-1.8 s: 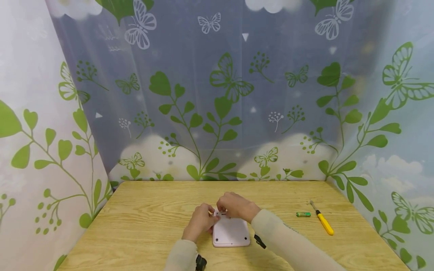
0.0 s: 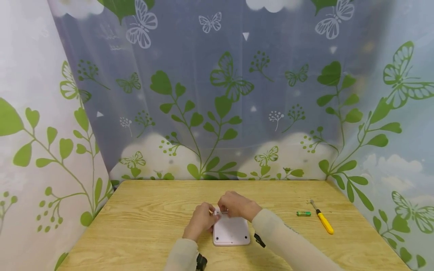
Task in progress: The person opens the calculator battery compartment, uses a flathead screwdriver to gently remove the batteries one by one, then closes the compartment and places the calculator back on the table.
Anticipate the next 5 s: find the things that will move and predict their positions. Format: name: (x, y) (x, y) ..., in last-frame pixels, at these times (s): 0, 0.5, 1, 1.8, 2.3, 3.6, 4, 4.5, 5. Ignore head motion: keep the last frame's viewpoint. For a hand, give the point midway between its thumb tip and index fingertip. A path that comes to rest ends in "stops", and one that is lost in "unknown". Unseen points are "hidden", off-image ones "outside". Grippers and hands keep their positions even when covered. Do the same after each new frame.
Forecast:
right hand: (226, 209) (226, 208) (224, 208) (225, 209) (225, 208) (227, 207) (235, 205) (237, 209) (237, 211)

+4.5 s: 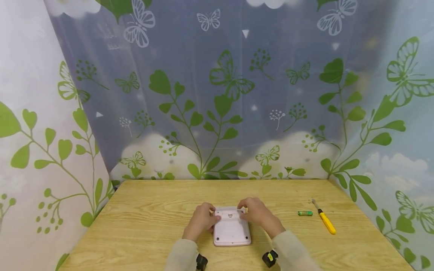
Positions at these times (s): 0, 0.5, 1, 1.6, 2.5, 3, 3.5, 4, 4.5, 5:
left hand: (218, 210) (218, 210) (218, 210) (217, 210) (215, 215) (216, 216) (216, 218) (219, 219) (219, 216) (218, 210)

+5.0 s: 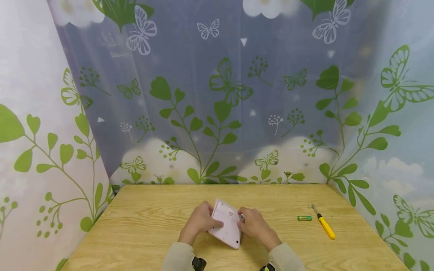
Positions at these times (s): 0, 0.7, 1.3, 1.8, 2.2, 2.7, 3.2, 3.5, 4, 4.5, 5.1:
pink calculator: (226, 224) (223, 215) (235, 214) (238, 217) (232, 224) (228, 223) (225, 224) (225, 223) (228, 222) (227, 225) (228, 227)
left hand: (218, 214) (219, 205) (234, 211) (240, 219) (231, 209) (213, 203) (213, 204) (212, 204) (214, 204) stops
right hand: (237, 214) (235, 201) (236, 195) (240, 202) (240, 203) (236, 202) (233, 202) (234, 202) (236, 201) (239, 205) (239, 206)

